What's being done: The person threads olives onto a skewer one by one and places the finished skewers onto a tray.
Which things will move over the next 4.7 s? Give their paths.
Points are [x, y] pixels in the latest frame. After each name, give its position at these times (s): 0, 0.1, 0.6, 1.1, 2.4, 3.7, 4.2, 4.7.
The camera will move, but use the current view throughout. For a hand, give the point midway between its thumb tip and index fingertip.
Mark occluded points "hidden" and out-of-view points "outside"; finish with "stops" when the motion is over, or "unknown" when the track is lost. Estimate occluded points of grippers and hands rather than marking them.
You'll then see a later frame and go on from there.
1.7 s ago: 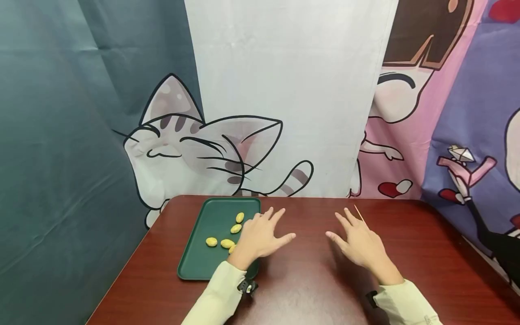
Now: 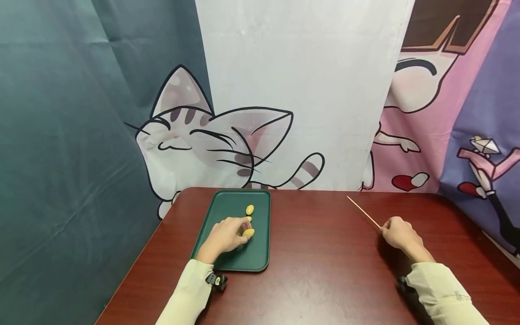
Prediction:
wooden skewer: [377, 225] [374, 222] [365, 221] [354, 229] [343, 229] [335, 235] [332, 233] [328, 232]
yellow olive: [249, 233] [250, 229] [263, 217] [279, 217] [285, 222] [290, 230] [292, 229] [295, 230]
left hand: [250, 235] [251, 231] [263, 221] [278, 220] [284, 224] [290, 231] [292, 230] [294, 231]
right hand: [384, 232] [383, 230] [377, 229] [366, 238] [358, 238] [348, 241] [345, 241] [341, 239]

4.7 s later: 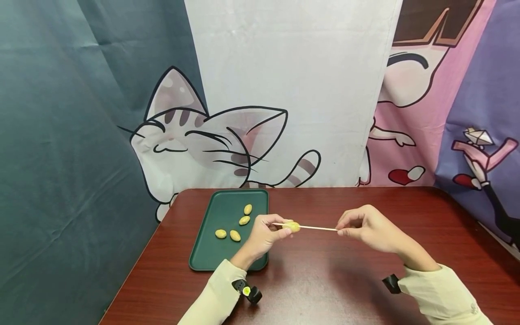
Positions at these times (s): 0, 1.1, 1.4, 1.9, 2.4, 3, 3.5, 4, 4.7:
wooden skewer: [323, 228] [317, 228] [313, 228] [308, 227] [304, 226] [301, 225] [294, 218] [289, 216] [288, 218]
yellow olive: [292, 227] [296, 228] [296, 228] [297, 227] [298, 227] [300, 225] [291, 219] stops
left hand: [292, 228] [296, 230] [297, 229] [297, 228] [299, 228] [300, 226] [293, 219] [285, 216] [287, 221]
right hand: [338, 235] [326, 234] [323, 234] [317, 233] [313, 233] [309, 232] [321, 225] [335, 224] [333, 221]

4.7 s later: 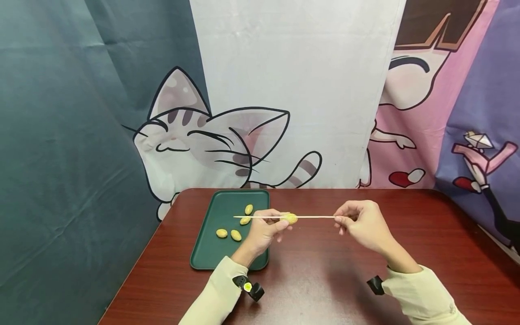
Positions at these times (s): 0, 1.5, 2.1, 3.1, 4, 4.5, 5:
wooden skewer: [289, 218] [277, 218] [291, 211] [302, 220] [309, 225] [312, 223] [315, 221]
yellow olive: [289, 218] [311, 223] [325, 220] [333, 227] [341, 230] [345, 229] [349, 227]
yellow olive: [236, 235] [236, 235] [236, 235] [241, 231] [254, 217] [254, 212] [256, 212]
left hand: [289, 221] [302, 222] [239, 220] [241, 234] [254, 219] [253, 213] [256, 213]
right hand: [334, 221] [320, 227] [336, 225] [343, 230] [351, 233] [354, 231] [360, 230]

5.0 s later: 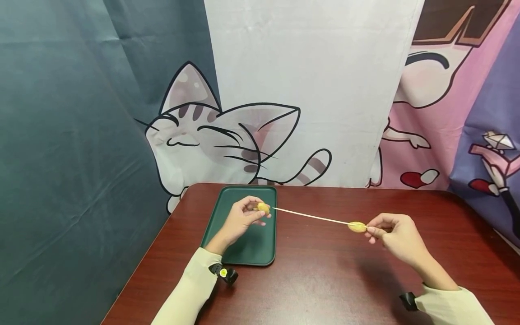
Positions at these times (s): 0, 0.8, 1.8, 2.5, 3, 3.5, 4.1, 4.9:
yellow olive: [264, 208] [267, 213] [267, 217] stops
left hand: [264, 209] [267, 216] [268, 220] stops

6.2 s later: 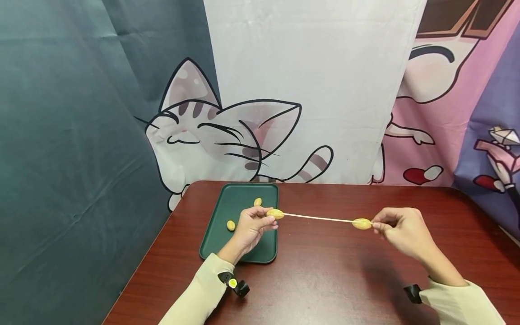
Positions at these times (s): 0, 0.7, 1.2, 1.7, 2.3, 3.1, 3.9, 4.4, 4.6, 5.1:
wooden skewer: [323, 218] [321, 220] [318, 220] [316, 220] [314, 220] [310, 219] [307, 218] [305, 218] stops
yellow olive: [362, 224] [359, 224] [355, 225] [353, 225] [351, 225] [347, 225] [343, 224] [340, 224] stops
yellow olive: [275, 214] [279, 217] [284, 217] [288, 219] [293, 218] [298, 219] [301, 218] [303, 219] stops
left hand: [274, 217] [275, 221] [281, 220] [286, 222] [291, 221] [295, 221] [299, 221] [301, 221] stops
right hand: [375, 228] [371, 227] [368, 228] [365, 228] [363, 228] [360, 229] [357, 228] [354, 227] stops

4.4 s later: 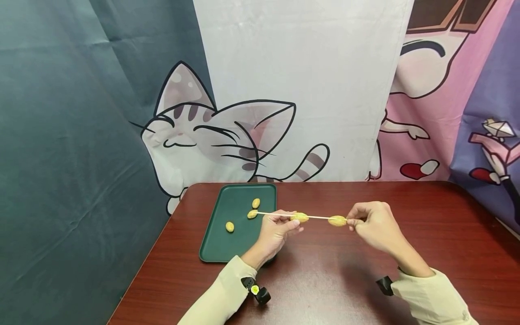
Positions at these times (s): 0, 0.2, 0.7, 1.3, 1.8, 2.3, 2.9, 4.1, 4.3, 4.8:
wooden skewer: [302, 217] [301, 217] [298, 216] [295, 216] [291, 216] [291, 217] [292, 209] [309, 209] stops
yellow olive: [337, 221] [337, 221] [333, 222] [329, 221] [325, 222] [327, 221] [329, 216] [345, 217] stops
yellow olive: [300, 218] [301, 218] [303, 218] [306, 218] [307, 219] [309, 219] [310, 214] [326, 214] stops
left hand: [298, 220] [299, 220] [301, 219] [304, 219] [305, 220] [308, 220] [301, 217] [255, 213] stops
right hand: [351, 224] [349, 224] [347, 225] [343, 224] [338, 224] [338, 222] [340, 219] [356, 220] stops

